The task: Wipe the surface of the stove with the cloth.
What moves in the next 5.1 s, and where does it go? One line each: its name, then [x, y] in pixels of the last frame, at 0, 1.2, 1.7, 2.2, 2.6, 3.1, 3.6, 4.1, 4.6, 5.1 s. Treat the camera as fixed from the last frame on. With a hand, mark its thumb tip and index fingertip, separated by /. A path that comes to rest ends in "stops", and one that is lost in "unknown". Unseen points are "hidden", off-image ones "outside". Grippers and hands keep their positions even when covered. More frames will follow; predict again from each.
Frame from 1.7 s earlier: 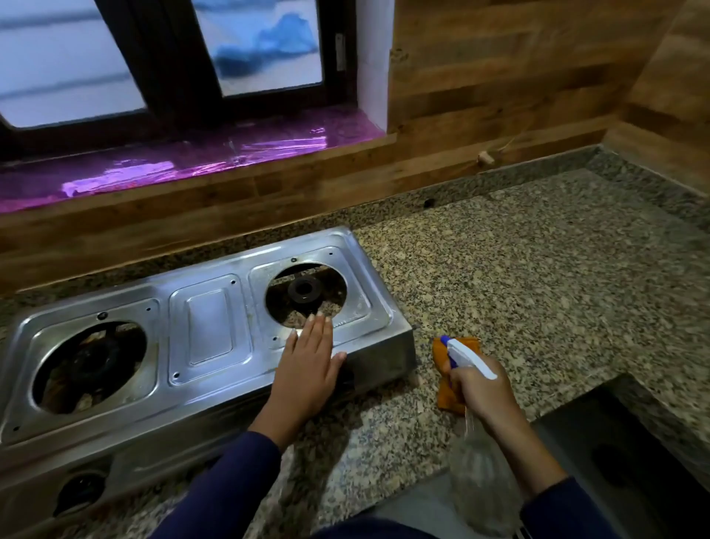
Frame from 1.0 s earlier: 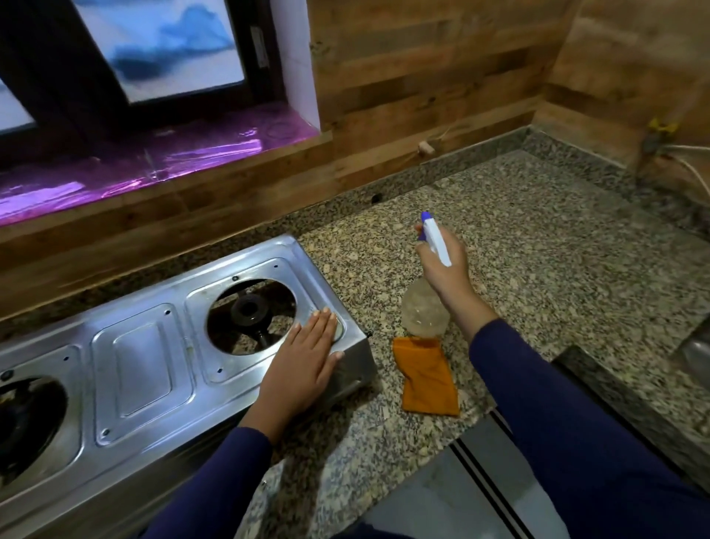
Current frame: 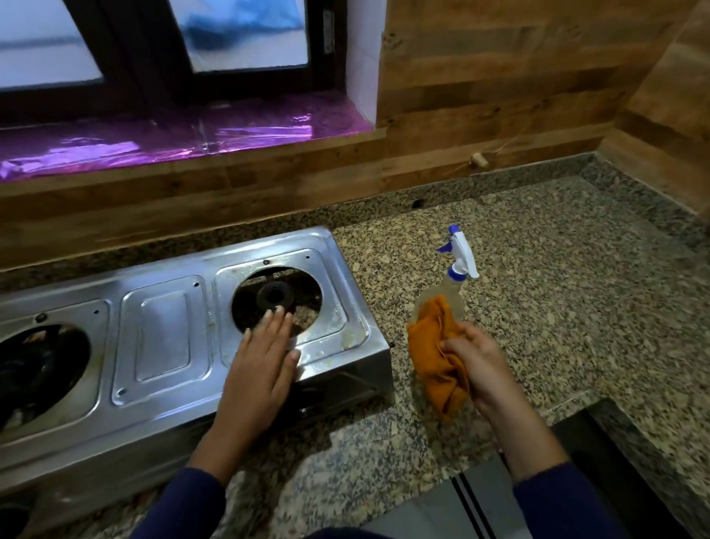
orange cloth: [436, 356] [176, 378] [314, 322] [317, 266] [268, 234] [194, 320] [173, 326] [34, 290] outside outside
left hand: [297, 350]/[291, 313] [110, 367]/[137, 343] [165, 400]/[180, 357] [193, 364]/[186, 331] [195, 361]/[187, 329] [138, 349]/[134, 325] [2, 432]/outside outside outside outside
right hand: [440, 341]/[439, 326] [138, 407]/[154, 355] [336, 321]/[362, 297] [309, 262]/[325, 242] [250, 239]/[259, 222] [163, 354]/[162, 323] [159, 343]/[165, 309] [35, 290]/[61, 266] outside [8, 483]/[34, 432]

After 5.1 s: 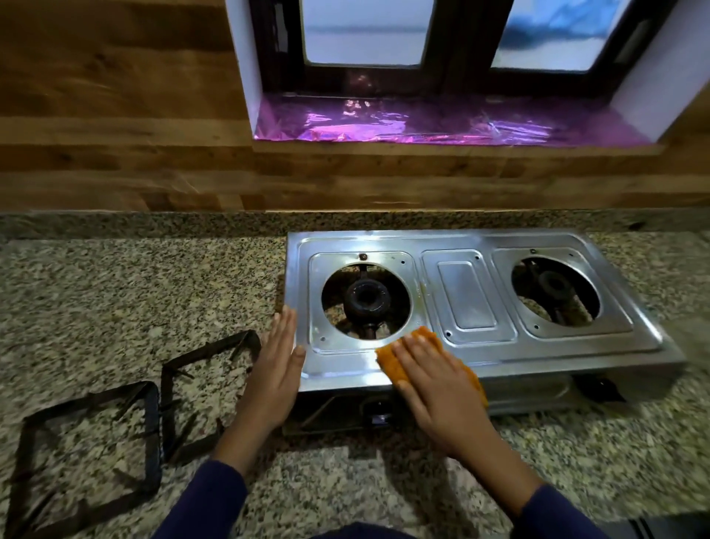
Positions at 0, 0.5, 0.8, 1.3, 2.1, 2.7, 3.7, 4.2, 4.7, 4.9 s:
orange cloth: [424, 362] [424, 261] [429, 314] [312, 339] [377, 243] [374, 357] [324, 393] [342, 395] [228, 457] [231, 439]
left hand: [302, 342]/[295, 309] [302, 345]/[290, 310] [300, 344]/[290, 310] [272, 346]/[267, 314] [285, 350]/[280, 317] [280, 347]/[279, 314] [232, 357]/[275, 336] [226, 399]/[273, 368] [155, 392]/[174, 401] [172, 387]/[180, 403]
right hand: [400, 381]/[396, 348] [401, 259]/[411, 238] [400, 316]/[397, 292] [289, 355]/[287, 320] [365, 250]/[358, 230] [350, 375]/[343, 344] [334, 419]/[300, 403] [337, 395]/[317, 384] [227, 423]/[214, 417] [238, 410]/[227, 395]

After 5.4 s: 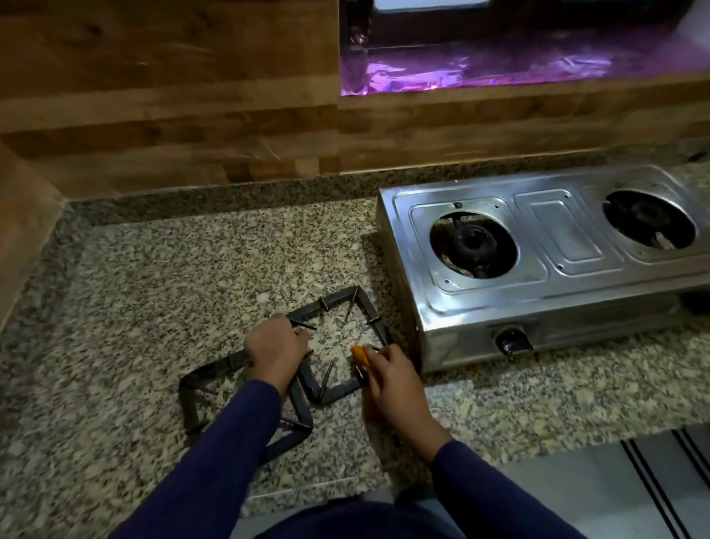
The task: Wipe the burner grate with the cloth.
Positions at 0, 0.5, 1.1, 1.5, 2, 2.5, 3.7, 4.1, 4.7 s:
orange cloth: [363, 359] [366, 358] [362, 359] [371, 321] [438, 261] [491, 270] [706, 193] [688, 258] outside
black square burner grate: [336, 345] [337, 337] [323, 322] [283, 290] [340, 268] [469, 256] [617, 262] [647, 257] [700, 207]
left hand: [305, 329]/[285, 342] [308, 318]/[298, 308] [282, 279]/[301, 290] [201, 255]/[230, 264] [244, 221]/[266, 225] [433, 178]/[451, 180] [655, 173]/[664, 169] [641, 178]/[657, 173] [585, 204]/[615, 200]
right hand: [367, 367]/[362, 344] [371, 369]/[364, 343] [352, 327]/[358, 328] [374, 306]/[375, 290] [437, 242]/[432, 229] [484, 216]/[485, 220] [696, 178]/[706, 145] outside/[701, 227] outside

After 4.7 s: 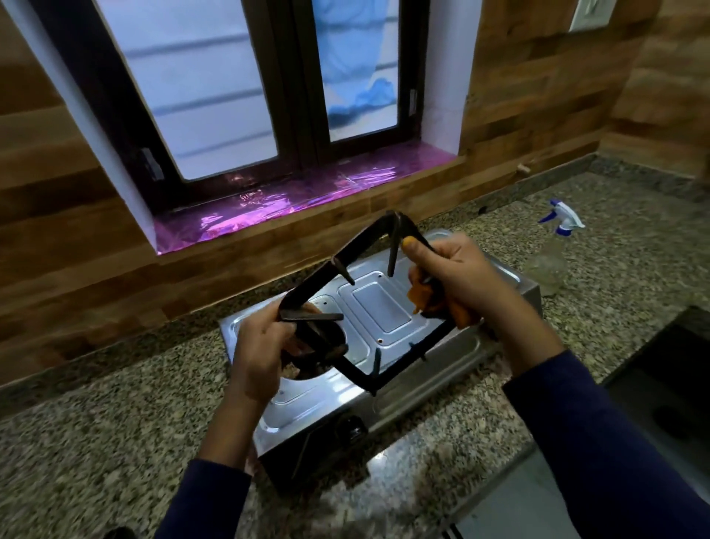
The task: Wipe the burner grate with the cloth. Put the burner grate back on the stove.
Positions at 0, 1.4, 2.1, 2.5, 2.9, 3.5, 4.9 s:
orange cloth: [435, 298] [460, 320] [578, 340] stops
black square burner grate: [369, 302] [396, 287] [489, 258] [490, 276] [481, 273] [453, 275] [438, 281]
left hand: [293, 324]/[318, 312] [345, 281]/[367, 291] [465, 254]/[492, 264] [478, 264]/[491, 274] [465, 262]/[441, 261] [455, 289]/[449, 292] [446, 287]/[438, 293]
right hand: [406, 240]/[416, 277] [470, 321]/[468, 294] [573, 327]/[566, 315] [561, 249]/[547, 250] [531, 240]/[529, 242] [459, 222]/[460, 231] [452, 249]/[439, 243]

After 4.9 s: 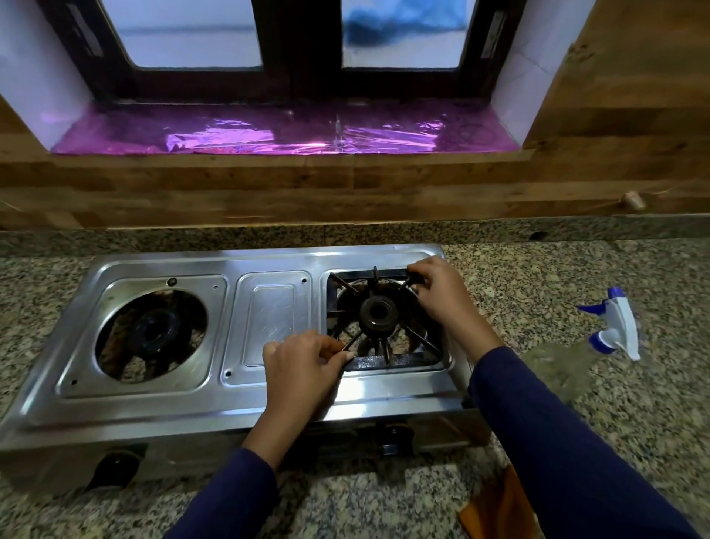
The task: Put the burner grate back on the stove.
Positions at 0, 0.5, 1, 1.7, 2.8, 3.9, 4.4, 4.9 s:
orange cloth: [499, 508] [499, 508] [501, 515] [128, 442] outside outside outside outside
left hand: [353, 346]/[340, 346] [354, 364]/[350, 338] [421, 444]/[425, 407] [131, 435]/[154, 382] outside outside outside outside
right hand: [419, 287]/[410, 269] [466, 325]/[459, 305] [480, 504]/[523, 484] [178, 425]/[228, 374] outside outside outside outside

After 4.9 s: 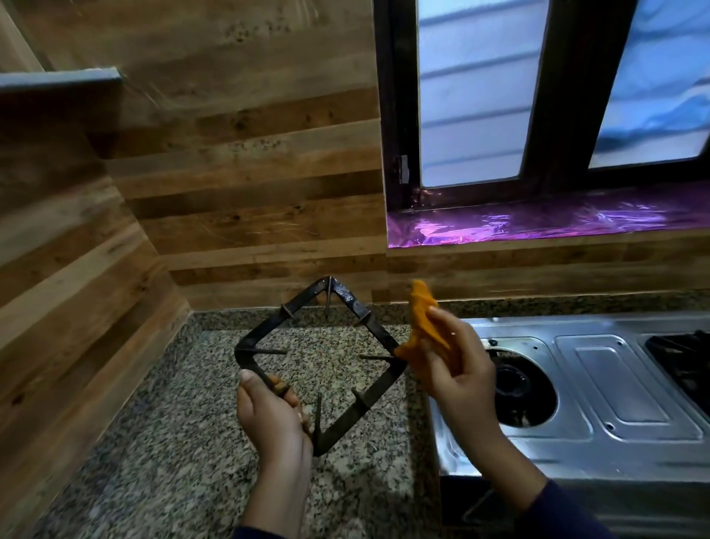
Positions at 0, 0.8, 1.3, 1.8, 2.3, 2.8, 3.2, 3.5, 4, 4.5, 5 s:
orange cloth: [425, 333] [385, 362] [395, 313] [350, 376] [360, 333] [413, 335] [668, 450] outside outside stops
black square burner grate: [322, 361] [335, 354] [344, 352] [316, 337] [301, 347] [342, 358] [467, 378] [570, 438] [577, 435] [532, 390] [554, 386]
left hand: [244, 370]/[277, 382] [270, 389]/[306, 386] [280, 328]/[304, 361] [253, 330]/[288, 350] [234, 353]/[271, 368] [276, 342]/[310, 370] [390, 342]/[416, 383] [475, 378]/[499, 422] [475, 381]/[502, 422] [447, 384]/[425, 378] [464, 409]/[467, 409]
right hand: [424, 345]/[427, 313] [386, 334]/[377, 328] [386, 289]/[385, 285] [336, 421]/[336, 376] [387, 361]/[366, 329] [444, 348]/[414, 333] [667, 468]/[667, 437] outside [665, 494]/[646, 456] [590, 408]/[580, 396] [585, 359]/[578, 357]

